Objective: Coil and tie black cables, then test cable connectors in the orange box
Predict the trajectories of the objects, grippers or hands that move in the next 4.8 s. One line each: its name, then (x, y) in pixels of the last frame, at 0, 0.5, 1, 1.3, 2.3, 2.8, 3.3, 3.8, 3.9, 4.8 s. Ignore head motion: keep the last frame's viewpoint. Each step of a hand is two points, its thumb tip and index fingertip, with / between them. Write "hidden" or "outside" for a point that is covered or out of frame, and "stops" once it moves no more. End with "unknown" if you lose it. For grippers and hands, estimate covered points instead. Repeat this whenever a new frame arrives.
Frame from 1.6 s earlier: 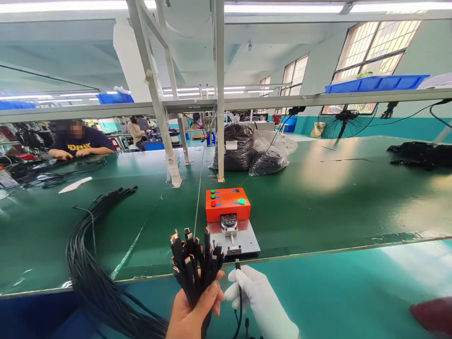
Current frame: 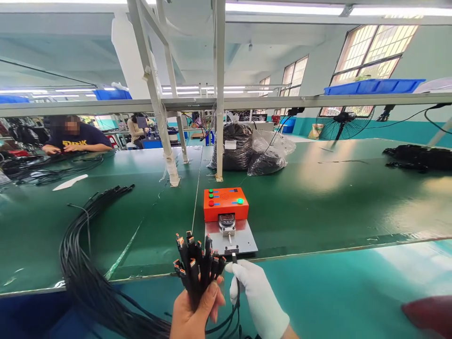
bundle of black cables: (198, 271) (198, 270) (214, 269) (188, 266) (205, 271) (189, 272) (192, 274) (188, 275) (195, 269) (193, 267)
black cable: hidden hidden hidden hidden hidden (237, 281) (236, 279) (235, 280) (229, 293) hidden
left hand: (217, 279)/(220, 285) (220, 280)/(222, 277) (230, 286)/(229, 291) (213, 276)/(213, 275) (228, 288)/(227, 292) (212, 276)/(215, 282) (214, 280)/(216, 283) (212, 280)/(212, 278) (213, 280)/(216, 288) (217, 279)/(216, 280)
right hand: (230, 261)/(234, 279) (230, 256)/(229, 268) (233, 285)/(228, 269) (238, 261)/(233, 271) (229, 289)/(228, 266) (232, 255)/(229, 271) (232, 256)/(227, 269) (230, 258)/(226, 270) (227, 288)/(223, 287) (232, 256)/(227, 267)

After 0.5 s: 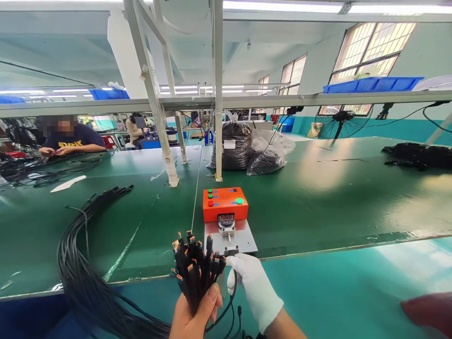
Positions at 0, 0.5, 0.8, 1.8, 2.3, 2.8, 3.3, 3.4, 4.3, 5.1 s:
bundle of black cables: (197, 272) (213, 271) (186, 269) (204, 273) (188, 274) (191, 276) (186, 277) (193, 271) (191, 270) (211, 272)
black cable: hidden hidden hidden hidden (237, 283) (236, 281) (235, 282) (228, 295) hidden hidden
left hand: (219, 283)/(221, 279) (229, 289)/(228, 293) (212, 279)/(212, 278) (227, 290)/(226, 295) (211, 278)/(214, 284) (213, 282)/(215, 285) (211, 283)/(211, 280) (212, 282)/(215, 291) (216, 282)/(215, 282) (226, 287)/(226, 286)
right hand: (229, 257)/(228, 269) (232, 287)/(227, 270) (237, 263)/(232, 273) (228, 291)/(227, 268) (231, 257)/(228, 273) (231, 257)/(226, 270) (230, 260)/(226, 272) (227, 290)/(222, 289) (231, 257)/(226, 268) (226, 278)/(219, 268)

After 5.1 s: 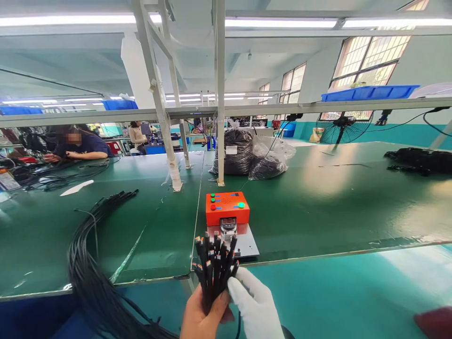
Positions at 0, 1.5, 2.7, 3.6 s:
bundle of black cables: (215, 272) (201, 276) (201, 271) (203, 270)
black cable: hidden hidden (235, 284) (237, 305)
left hand: (229, 286)/(229, 286) (224, 288)/(220, 281) (219, 283)/(218, 282) (222, 288)/(220, 289)
right hand: (229, 277)/(222, 269) (232, 259)/(229, 266) (233, 260)/(235, 272) (232, 281)/(235, 285)

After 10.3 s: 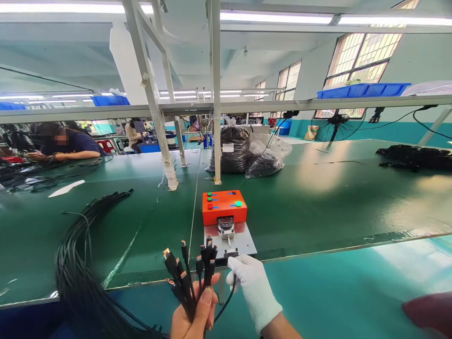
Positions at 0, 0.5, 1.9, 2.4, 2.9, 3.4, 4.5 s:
bundle of black cables: (193, 280) (194, 276) (193, 273) (202, 278) (230, 286) (210, 275) (196, 276)
black cable: (234, 282) (231, 312) hidden hidden hidden hidden hidden
black cable: hidden hidden (237, 283) (235, 316) hidden hidden hidden
left hand: (210, 288)/(215, 277) (211, 285)/(218, 285) (209, 281)/(213, 278) (221, 289)/(221, 290) (239, 319)/(241, 313) (227, 290)/(223, 293) (217, 287)/(218, 298)
right hand: (230, 258)/(233, 270) (226, 299)/(229, 300) (230, 249)/(225, 266) (229, 295)/(230, 302) (261, 251)/(255, 263) (233, 276)/(229, 288) (230, 255)/(225, 265)

